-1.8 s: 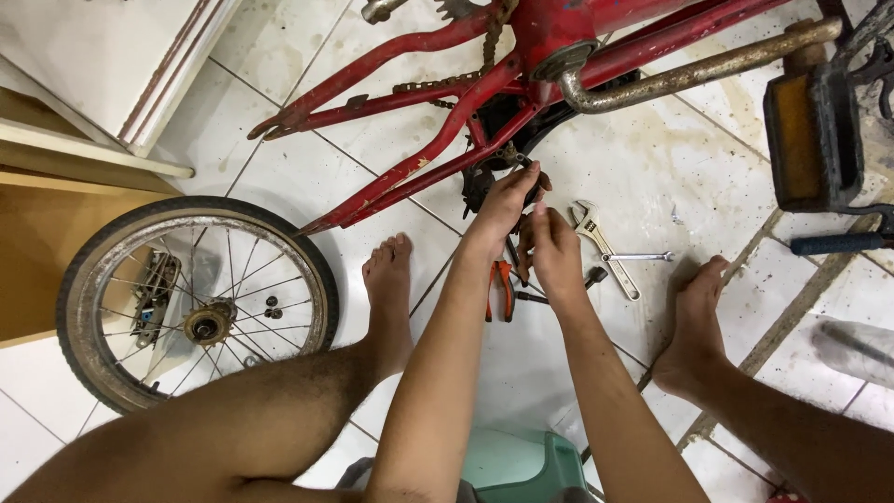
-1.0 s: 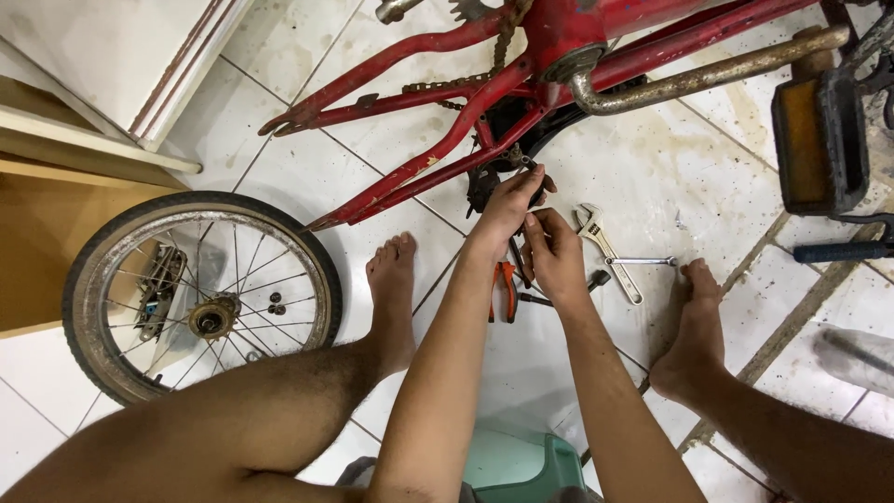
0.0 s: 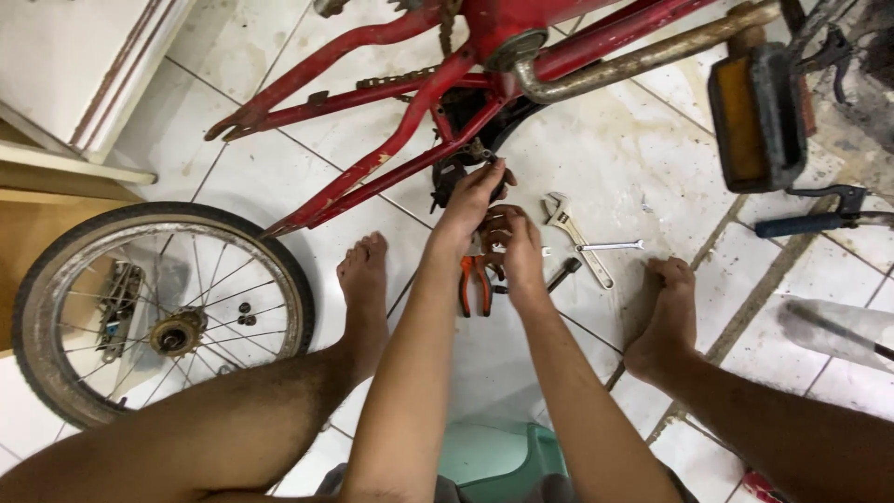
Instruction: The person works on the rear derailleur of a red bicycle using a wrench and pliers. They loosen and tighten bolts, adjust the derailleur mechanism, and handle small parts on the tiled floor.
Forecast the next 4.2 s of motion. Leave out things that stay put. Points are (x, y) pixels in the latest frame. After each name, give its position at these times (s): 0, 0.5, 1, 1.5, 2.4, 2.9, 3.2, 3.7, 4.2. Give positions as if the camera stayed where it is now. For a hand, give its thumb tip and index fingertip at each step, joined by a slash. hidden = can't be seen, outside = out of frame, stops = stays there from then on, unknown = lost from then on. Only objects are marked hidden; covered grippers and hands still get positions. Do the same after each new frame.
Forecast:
left hand: (502, 160)/(515, 185) (505, 165)/(513, 185) (501, 166)/(509, 188) (498, 163)/(508, 184) (461, 160)/(512, 175) (461, 195)/(490, 191) (461, 195)/(483, 186) (468, 203)/(480, 187) (472, 200)/(485, 187)

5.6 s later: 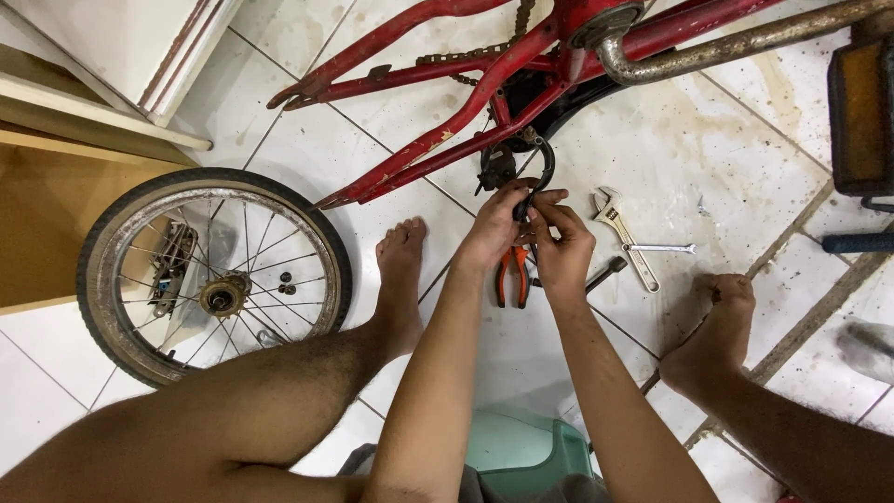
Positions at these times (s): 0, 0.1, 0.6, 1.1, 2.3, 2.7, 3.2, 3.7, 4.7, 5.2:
black brake caliper: (538, 166) (538, 166) (536, 163) (535, 159) (537, 163) (538, 162) (528, 161) (522, 157) (497, 162) (492, 161)
small metal nut: hidden hidden hidden (641, 291) (629, 304) (626, 304) (623, 301) stops
left hand: (529, 187)/(542, 178) (530, 187)/(543, 179) (530, 186)/(541, 180) (536, 188)/(545, 189) (546, 189)/(548, 194) (542, 192)/(547, 193) (536, 190)/(543, 189) (539, 187)/(536, 186) (472, 185)/(481, 183) (484, 185)/(495, 182)
right hand: (532, 209)/(533, 203) (531, 210)/(532, 204) (539, 215)/(537, 206) (647, 267)/(648, 265) (638, 305)/(638, 304) (633, 303)/(638, 296) (613, 264)/(619, 256) (523, 202)/(522, 212) (501, 210)/(490, 220) (511, 196)/(483, 212)

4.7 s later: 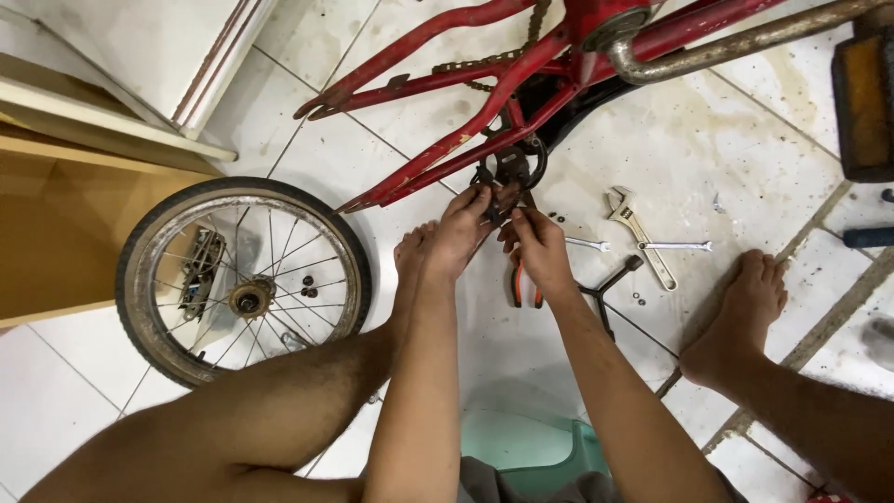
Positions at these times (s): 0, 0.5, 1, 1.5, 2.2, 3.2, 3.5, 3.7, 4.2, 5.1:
Y-shaped socket wrench: (598, 293) (598, 293) (598, 293) (598, 293) (598, 293) (593, 294) (611, 271) (591, 245) (514, 226) (436, 196)
black brake pad: (500, 214) (505, 214) (504, 219) (511, 239) (658, 309) (648, 308) stops
left hand: (490, 185)/(498, 184) (502, 184)/(512, 182) (509, 187)/(515, 194) (532, 190)/(529, 190) (550, 212)/(545, 194) (508, 211)/(473, 184) (494, 198)/(491, 192) (491, 193)/(486, 186) (448, 162)/(487, 167) (434, 157)/(448, 191)
right hand: (518, 210)/(506, 220) (527, 195)/(500, 212) (510, 206)/(499, 215) (515, 227)/(512, 220) (667, 305)/(672, 305) (589, 307)/(595, 295) (601, 281)/(605, 276) (596, 246)/(586, 249) (530, 206)/(509, 222) (526, 174)/(493, 197)

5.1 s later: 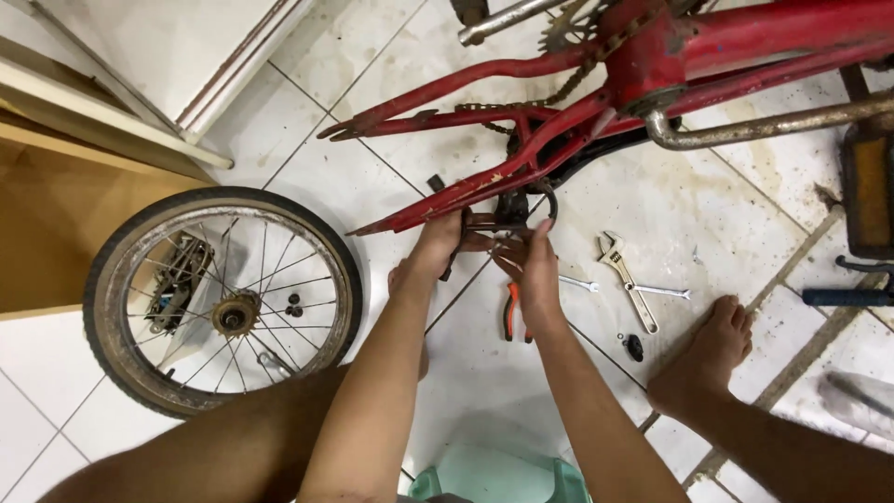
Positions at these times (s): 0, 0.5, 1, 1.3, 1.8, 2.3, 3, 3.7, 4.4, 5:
black brake caliper: (531, 201) (525, 202) (528, 202) (528, 203) (536, 201) (539, 203) (544, 205) (547, 199) (548, 195) (555, 197)
Y-shaped socket wrench: (455, 224) (427, 219) (442, 212) (440, 205) (444, 200) (445, 195) (465, 180) (454, 183) (449, 170) (449, 172)
left hand: (461, 186)/(470, 221) (472, 229)/(451, 233) (466, 222)/(451, 225) (475, 201)/(455, 201) (457, 196)/(450, 186) (466, 196)/(452, 182) (490, 160)/(473, 176) (463, 149)/(471, 176) (439, 126)/(451, 128) (441, 142)/(449, 164)
right hand: (550, 213)/(510, 231) (519, 193)/(488, 211) (523, 197)/(495, 212) (518, 205)/(498, 218) (519, 200)/(506, 216) (516, 208)/(504, 216) (516, 211)/(502, 218) (518, 205)/(497, 235) (520, 174)/(506, 178) (519, 175)/(509, 179)

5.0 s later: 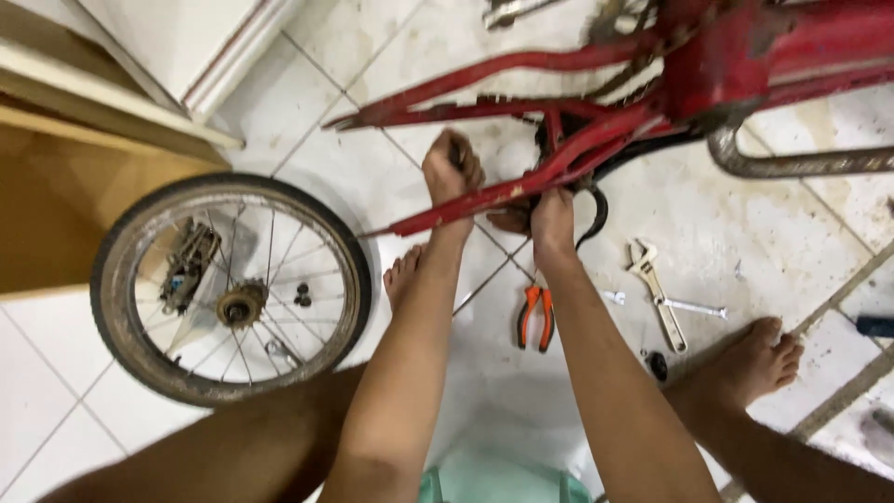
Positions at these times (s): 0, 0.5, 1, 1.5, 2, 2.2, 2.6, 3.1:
black brake caliper: (580, 200) (573, 188) (570, 192) (583, 186) (586, 192) (589, 187) (593, 187) (599, 183)
Y-shaped socket wrench: (461, 165) (442, 187) (464, 193) (467, 204) (475, 194) (475, 198) stops
left hand: (452, 131)/(461, 157) (431, 160)/(440, 159) (427, 195)/(445, 210) (462, 217)/(463, 233) (468, 215)/(466, 221) (473, 217)/(467, 219) (480, 224)/(474, 175) (512, 215)/(500, 206)
right hand: (540, 173)/(528, 175) (547, 164)/(514, 183) (543, 162)/(507, 184) (544, 162)/(517, 182) (548, 161)/(513, 185) (550, 165)/(518, 185) (552, 165)/(525, 186) (563, 166)/(534, 193)

